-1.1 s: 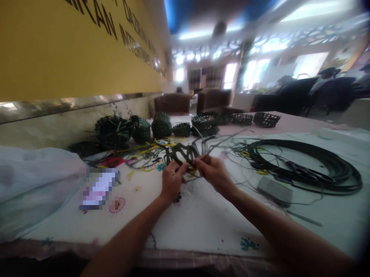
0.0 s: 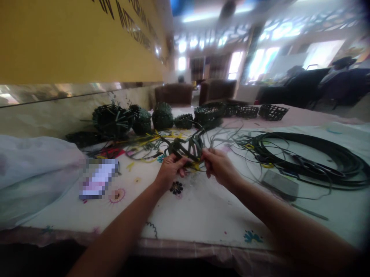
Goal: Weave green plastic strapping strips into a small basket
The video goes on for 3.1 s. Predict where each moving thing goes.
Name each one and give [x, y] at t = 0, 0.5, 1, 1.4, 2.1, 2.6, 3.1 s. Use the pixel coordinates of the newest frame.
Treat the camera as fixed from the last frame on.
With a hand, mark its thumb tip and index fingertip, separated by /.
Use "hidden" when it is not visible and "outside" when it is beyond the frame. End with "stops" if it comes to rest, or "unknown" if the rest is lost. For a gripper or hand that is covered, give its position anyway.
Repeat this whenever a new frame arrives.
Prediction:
partly woven green strapping basket: [188, 150] [190, 153] [196, 153] [196, 152] [195, 153] [189, 149] [183, 145]
left hand: [189, 157]/[189, 161] [193, 164]/[194, 165] [202, 173]/[202, 169] [200, 165]/[198, 166] [202, 168]/[200, 166] [194, 163]/[191, 162] [189, 158]/[184, 158]
right hand: [202, 149]/[204, 158] [203, 157]/[207, 169] [212, 154]/[214, 164] [216, 150]/[216, 160] [222, 146]/[220, 159] [211, 161]/[211, 156] [208, 161]/[201, 164]

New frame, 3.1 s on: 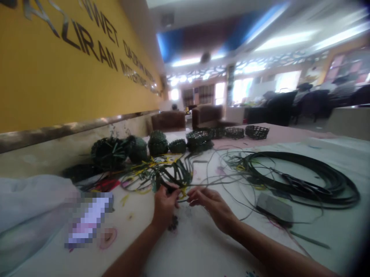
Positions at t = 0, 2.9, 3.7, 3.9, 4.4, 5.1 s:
partly woven green strapping basket: [175, 175] [143, 166] [172, 182] [178, 185] [181, 186] [184, 188]
left hand: [181, 188]/[176, 189] [154, 178]/[150, 177] [180, 195]/[180, 194] [185, 201]/[185, 199] [189, 206]/[191, 202] [195, 209]/[197, 200]
right hand: [196, 191]/[191, 195] [273, 151]/[277, 141] [195, 190]/[191, 190] [194, 190]/[193, 194] [198, 195]/[190, 182] [194, 206]/[193, 195]

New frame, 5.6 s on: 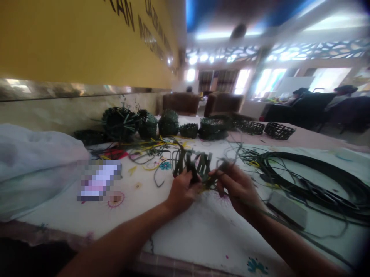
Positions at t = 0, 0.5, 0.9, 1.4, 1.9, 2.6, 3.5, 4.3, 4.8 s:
partly woven green strapping basket: [195, 167] [190, 165] [189, 167] [191, 165] [191, 164] [213, 158] [206, 166] [201, 167] [200, 167]
left hand: [200, 184]/[200, 183] [197, 181]/[197, 181] [197, 184]/[201, 183] [201, 181]/[198, 180] [198, 175]/[196, 175] [178, 159]/[180, 153] [184, 166]/[181, 158] [181, 162]/[180, 161] [179, 164]/[180, 163]
right hand: [217, 171]/[217, 172] [214, 178]/[212, 177] [209, 189]/[201, 195] [207, 187]/[202, 182] [211, 181]/[206, 185] [242, 161]/[240, 164] [229, 168]/[228, 170] [222, 174]/[222, 178] [222, 175]/[221, 178]

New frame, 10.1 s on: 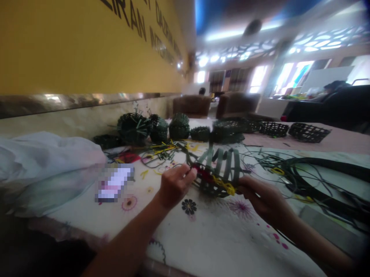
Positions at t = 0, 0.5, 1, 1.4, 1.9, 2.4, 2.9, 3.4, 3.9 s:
left hand: [190, 173]/[195, 172] [193, 169]/[190, 173] [188, 163]/[187, 168] [193, 170]/[193, 169] [200, 179]/[200, 183] [194, 170]/[194, 170] [190, 167]/[189, 163] [190, 169]/[192, 168] [195, 171]/[194, 170]

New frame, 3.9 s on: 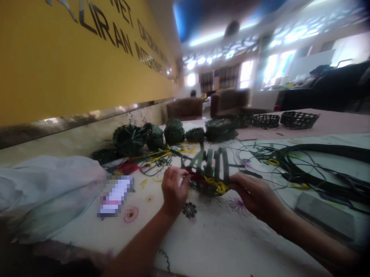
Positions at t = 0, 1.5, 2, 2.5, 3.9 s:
partly woven green strapping basket: [208, 173] [208, 186] [211, 186] [208, 180] [212, 177]
left hand: [189, 175]/[187, 174] [188, 194]/[189, 196] [194, 191]/[196, 194] [192, 179]/[193, 183] [190, 182]/[190, 185]
right hand: [232, 183]/[229, 186] [227, 208]/[223, 213] [232, 200]/[227, 209] [238, 195]/[227, 200] [244, 196]/[231, 195]

